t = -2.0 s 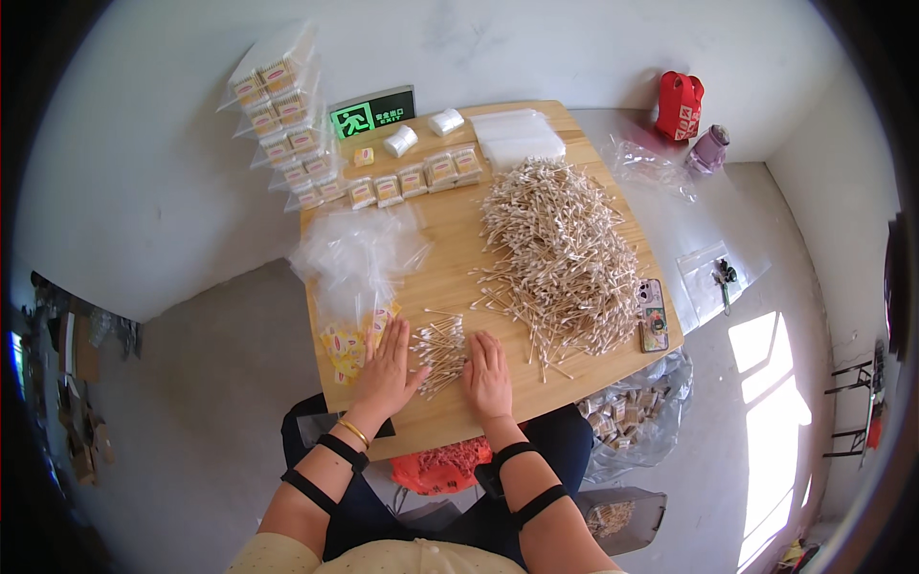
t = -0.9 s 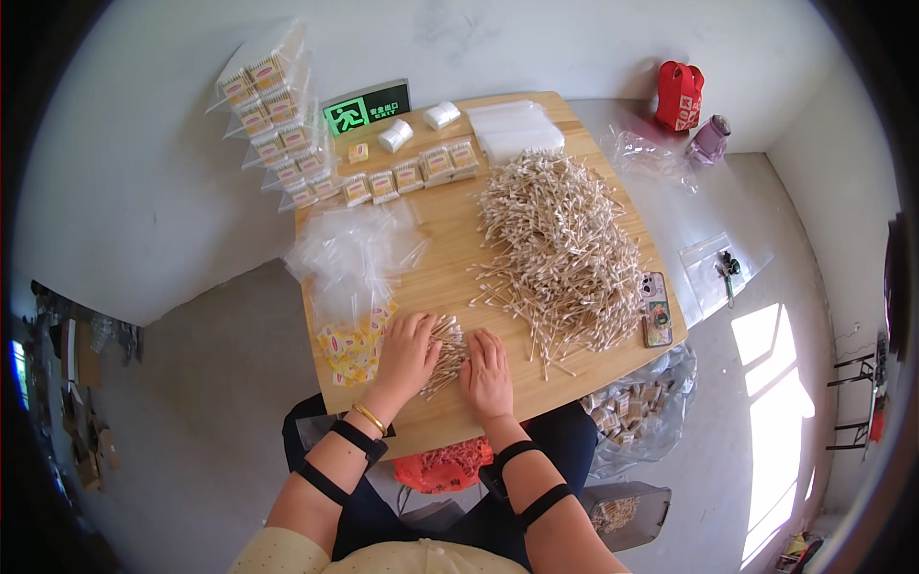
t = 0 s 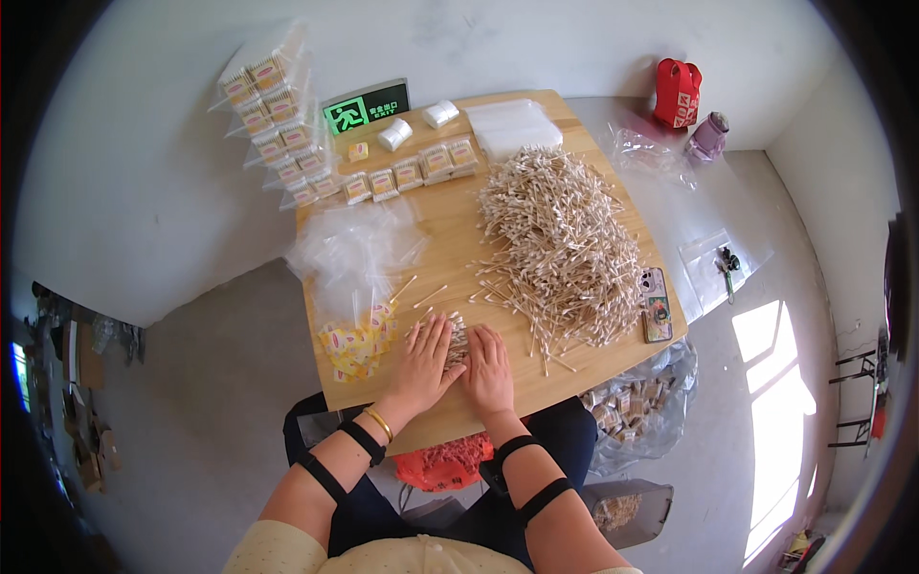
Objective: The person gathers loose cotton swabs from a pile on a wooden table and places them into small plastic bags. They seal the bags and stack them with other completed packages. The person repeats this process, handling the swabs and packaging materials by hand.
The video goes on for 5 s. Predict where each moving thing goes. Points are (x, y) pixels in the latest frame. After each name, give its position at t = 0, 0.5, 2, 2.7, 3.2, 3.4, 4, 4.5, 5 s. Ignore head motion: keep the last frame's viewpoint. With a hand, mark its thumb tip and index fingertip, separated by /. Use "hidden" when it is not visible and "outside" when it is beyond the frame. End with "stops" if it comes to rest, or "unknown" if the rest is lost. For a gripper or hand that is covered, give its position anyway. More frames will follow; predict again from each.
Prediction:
left hand: (466, 370)/(447, 321) (465, 367)/(446, 318) (455, 338)/(435, 295) (442, 327)/(435, 294) (455, 362)/(437, 316) (457, 351)/(436, 303) (462, 338)/(438, 294) (462, 334)/(440, 288) (417, 307)/(422, 300)

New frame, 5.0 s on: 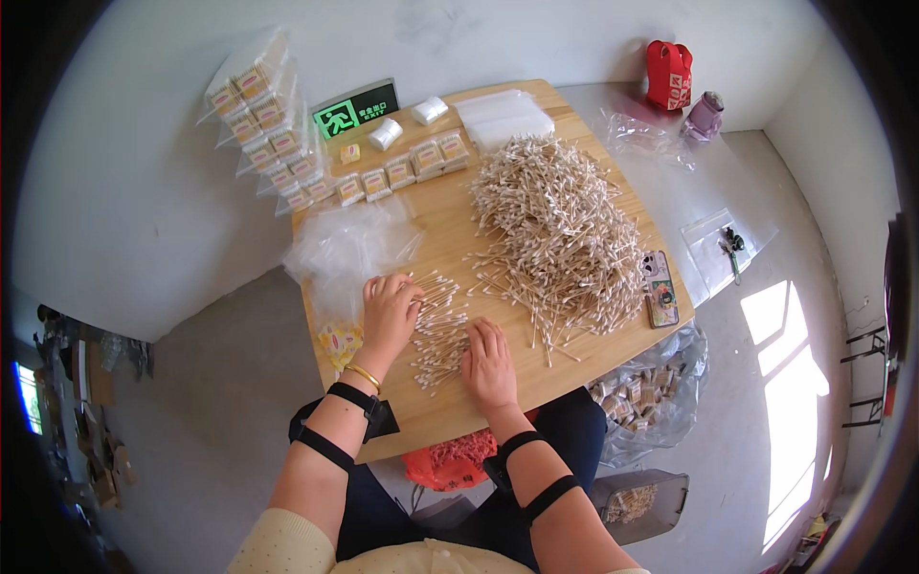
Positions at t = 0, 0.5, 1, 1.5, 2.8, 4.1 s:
left hand: (415, 304)/(419, 297) (435, 309)/(433, 307) (461, 337)/(434, 295) (465, 339)/(434, 296) (404, 274)/(407, 274) (465, 361)/(449, 315)

